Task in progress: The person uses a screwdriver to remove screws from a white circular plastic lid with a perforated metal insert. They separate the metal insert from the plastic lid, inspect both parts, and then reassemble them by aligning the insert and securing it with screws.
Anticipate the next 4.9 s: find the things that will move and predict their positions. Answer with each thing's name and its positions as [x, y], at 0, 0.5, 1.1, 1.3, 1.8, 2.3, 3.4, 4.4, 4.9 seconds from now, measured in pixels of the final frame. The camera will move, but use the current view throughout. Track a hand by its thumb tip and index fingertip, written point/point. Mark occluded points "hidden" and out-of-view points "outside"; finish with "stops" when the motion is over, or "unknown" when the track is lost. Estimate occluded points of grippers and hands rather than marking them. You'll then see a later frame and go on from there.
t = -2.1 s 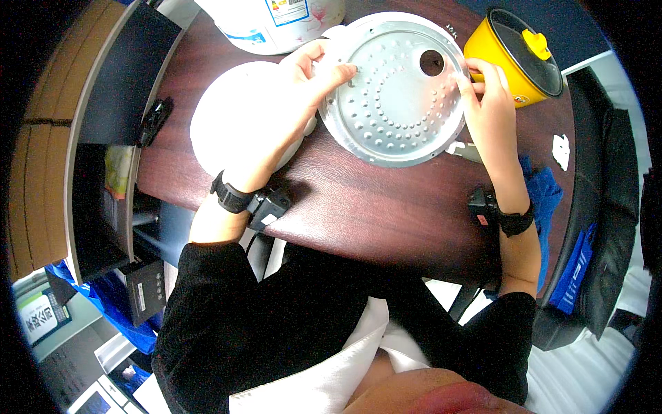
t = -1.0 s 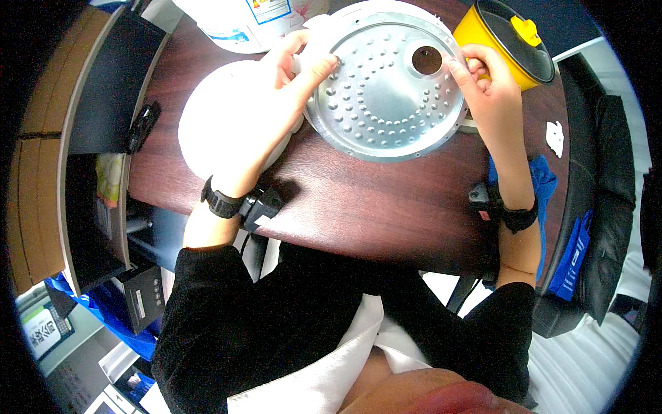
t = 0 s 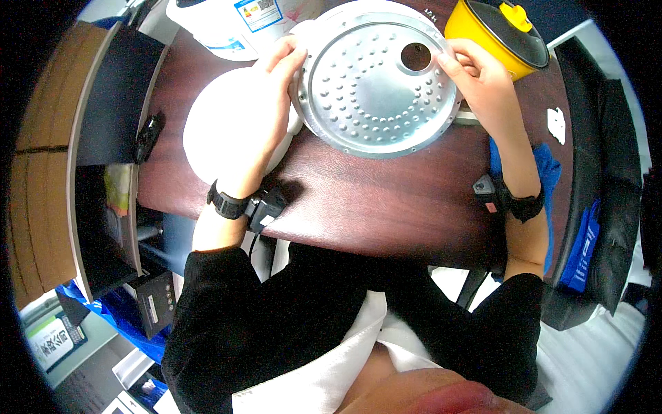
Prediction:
perforated metal insert plate: [376, 88] [396, 74] [429, 49] [424, 48] [424, 29] [381, 59] [372, 67] [351, 58] [349, 54]
white plastic lid ring: [312, 31] [297, 71] [298, 92] [301, 93] [302, 87] [298, 69] [295, 72] [276, 13] [257, 36]
left hand: [299, 64]/[298, 47] [295, 62]/[303, 44] [295, 49]/[307, 55] [298, 52]/[309, 56] [292, 46]/[304, 45] [298, 70]/[303, 43] [289, 73]/[292, 43] [279, 47]/[275, 31] [249, 54]/[248, 40]
right hand: [439, 58]/[440, 48] [471, 49]/[464, 37] [517, 41]/[505, 32] [508, 40]/[494, 31] [481, 81]/[461, 65] [395, 123]/[387, 108] [381, 130]/[373, 117] [377, 150]/[375, 156] [436, 71]/[418, 65]

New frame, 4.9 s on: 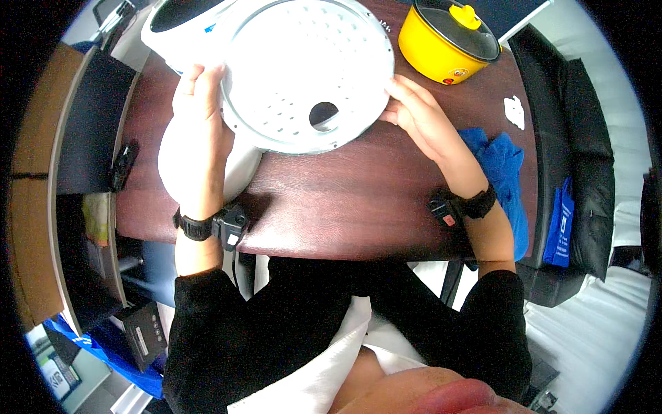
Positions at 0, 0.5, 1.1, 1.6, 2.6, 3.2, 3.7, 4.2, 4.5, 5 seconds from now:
perforated metal insert plate: [306, 72] [310, 66] [311, 73] [318, 78] [323, 99] [335, 99] [314, 108] [338, 103] [346, 96] [363, 81]
white plastic lid ring: [222, 62] [223, 91] [224, 103] [228, 100] [281, 26] [297, 28] [298, 43] [344, 41] [361, 36] [356, 14]
left hand: [216, 80]/[214, 66] [210, 99]/[207, 74] [213, 104]/[208, 79] [223, 70]/[224, 57] [263, 69]/[244, 46] [275, 75]/[268, 46] [293, 83]/[282, 41] [342, 72]/[350, 22] [362, 56]/[371, 12] [319, 61]/[311, 35]
right hand: [387, 79]/[372, 76] [394, 90]/[382, 89] [380, 103]/[375, 79] [410, 94]/[402, 79] [398, 95]/[389, 86] [414, 88]/[405, 86] [402, 74]/[411, 41] [395, 65]/[399, 45] [408, 63]/[418, 38] [426, 53]/[428, 33]

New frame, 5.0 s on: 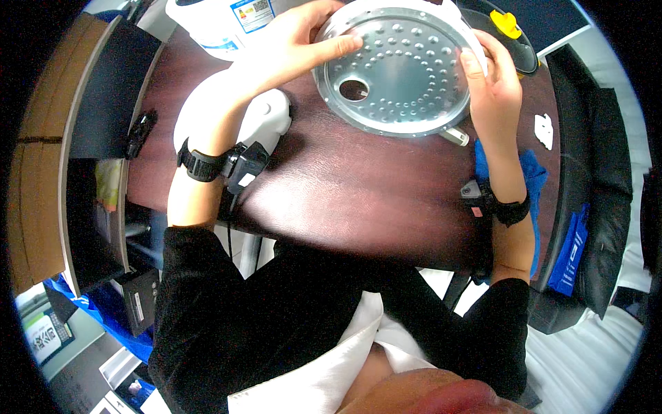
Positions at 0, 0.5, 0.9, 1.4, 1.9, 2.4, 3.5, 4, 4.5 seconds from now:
perforated metal insert plate: [398, 72] [406, 76] [399, 78] [404, 71] [402, 69] [403, 69] [401, 63] [389, 57] [387, 56]
white plastic lid ring: [398, 4] [333, 100] [330, 110] [350, 119] [349, 117] [351, 115] [326, 65] [306, 43] [303, 48]
left hand: [356, 46]/[350, 19] [340, 88]/[350, 56] [339, 82]/[347, 56] [349, 92]/[346, 55] [344, 82]/[333, 45] [341, 77]/[339, 44] [341, 85]/[332, 44] [312, 60]/[309, 40] [327, 74]/[319, 29]
right hand: [466, 54]/[470, 35] [486, 69]/[481, 55] [481, 74]/[468, 62] [487, 76]/[473, 66] [480, 82]/[474, 69] [483, 81]/[471, 68] [479, 85]/[462, 76] [464, 84]/[451, 75] [464, 85]/[449, 80]

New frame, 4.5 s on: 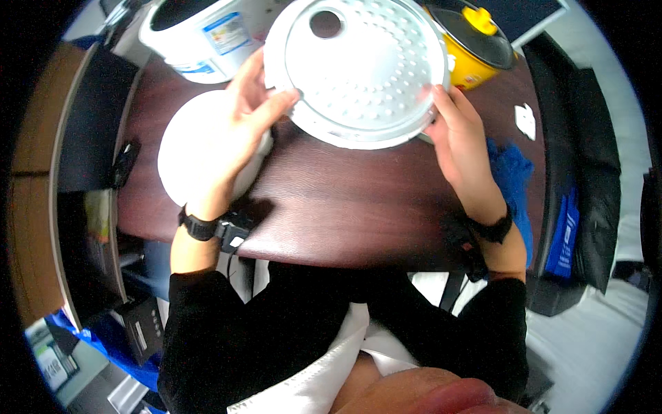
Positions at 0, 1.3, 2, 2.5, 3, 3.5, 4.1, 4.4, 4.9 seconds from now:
perforated metal insert plate: [359, 66] [352, 158] [382, 179] [368, 176] [360, 174] [352, 173] [360, 132] [361, 125] [367, 118]
white plastic lid ring: [272, 67] [336, 91] [332, 120] [332, 123] [346, 118] [343, 108] [279, 142] [284, 132] [293, 132]
left hand: [299, 93]/[287, 46] [325, 139]/[326, 74] [338, 232]/[343, 88] [328, 193]/[343, 88] [314, 178]/[345, 83] [344, 177]/[348, 82] [367, 66]/[374, 32] [337, 47]/[344, 45] [286, 99]/[297, 73]
right hand: [439, 87]/[424, 83] [402, 113]/[416, 93] [435, 135]/[449, 112] [433, 133]/[449, 114] [426, 127]/[438, 108] [414, 121]/[429, 103] [416, 86]/[419, 75] [417, 85]/[420, 77] [427, 82]/[428, 79]

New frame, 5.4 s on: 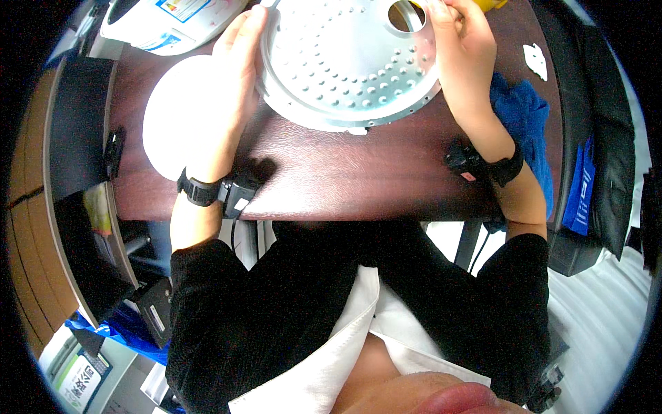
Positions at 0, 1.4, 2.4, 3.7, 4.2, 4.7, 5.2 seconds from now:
perforated metal insert plate: [352, 43] [335, 48] [343, 50] [343, 50] [342, 50] [344, 51] [367, 39]
white plastic lid ring: [263, 79] [257, 91] outside outside outside [257, 84] [321, 93]
left hand: [258, 18]/[264, 10] [264, 19]/[273, 12] [275, 25]/[273, 20] [283, 37]/[271, 17] [280, 29]/[274, 16] [265, 18]/[269, 9] [316, 52]/[304, 27]
right hand: [432, 2]/[426, 5] [409, 29]/[419, 33] [425, 34]/[450, 34] [430, 30]/[448, 21] [428, 26]/[447, 17] [428, 7]/[409, 11] [450, 8]/[436, 15]

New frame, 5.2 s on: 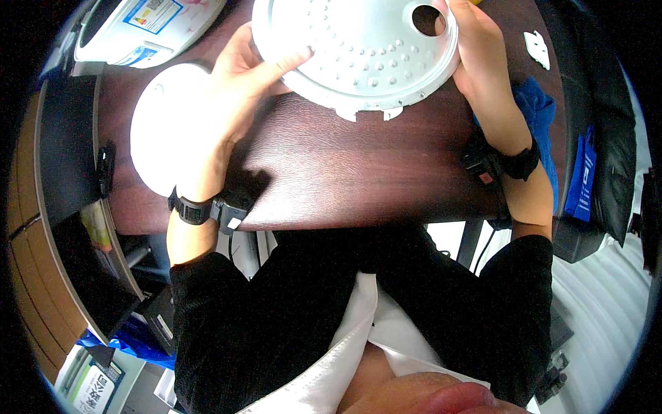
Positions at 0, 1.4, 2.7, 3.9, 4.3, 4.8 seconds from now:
perforated metal insert plate: [357, 33] [325, 50] [335, 80] [336, 97] [344, 95] [346, 97]
white plastic lid ring: [310, 95] [275, 118] [288, 140] [295, 157] [306, 162] [305, 163]
screwdriver: [407, 49] [407, 49] [469, 121] [414, 34] stops
left hand: [301, 52]/[287, 25] [268, 66]/[242, 17] [280, 84]/[271, 32] [276, 94]/[259, 59] [332, 101]/[345, 39] [329, 111]/[342, 41]
right hand: outside/[432, 4] [401, 45]/[413, 71] [486, 127]/[497, 121] [401, 111]/[395, 61] [401, 113]/[389, 69] [397, 116]/[385, 76]

